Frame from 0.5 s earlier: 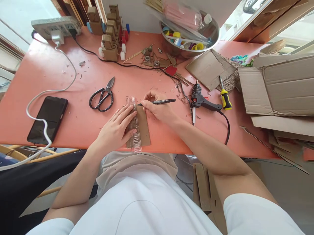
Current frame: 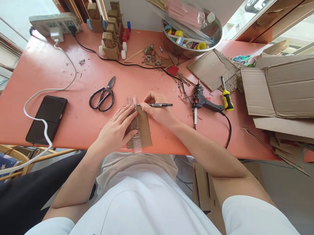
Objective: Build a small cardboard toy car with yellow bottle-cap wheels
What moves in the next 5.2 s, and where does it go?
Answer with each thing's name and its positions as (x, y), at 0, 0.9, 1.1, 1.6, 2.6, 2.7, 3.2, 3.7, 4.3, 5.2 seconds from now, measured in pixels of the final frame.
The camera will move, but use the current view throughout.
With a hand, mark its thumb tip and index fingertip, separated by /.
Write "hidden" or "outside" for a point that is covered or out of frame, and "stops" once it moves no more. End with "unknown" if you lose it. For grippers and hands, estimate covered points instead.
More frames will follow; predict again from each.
clear plastic ruler: (134, 125) (134, 125) (134, 125) (134, 125) (134, 124) (134, 125) (125, 131) (118, 133) (115, 131) (115, 131)
black marker pen: (156, 105) (156, 117) (158, 126) (161, 139) (162, 144) (162, 144) (175, 133) (172, 118) (169, 111) (169, 111)
black-handled scissors: (104, 95) (104, 95) (104, 95) (104, 95) (104, 95) (104, 95) (104, 95) (104, 95) (104, 95) (166, 135)
left hand: (132, 128)/(138, 112) (132, 128)/(137, 111) (132, 128)/(137, 111) (133, 129)/(137, 111) (132, 128)/(137, 111) (132, 128)/(136, 110) (123, 133)/(127, 115) (117, 135)/(120, 116) (101, 115)/(108, 106) (158, 170)/(161, 169)
right hand: (138, 103)/(144, 105) (140, 114)/(145, 117) (142, 123)/(147, 125) (142, 135)/(150, 137) (143, 140)/(150, 143) (143, 141)/(148, 144) (161, 123)/(160, 124) (177, 114)/(162, 107) (170, 119)/(160, 113) (154, 135)/(155, 140)

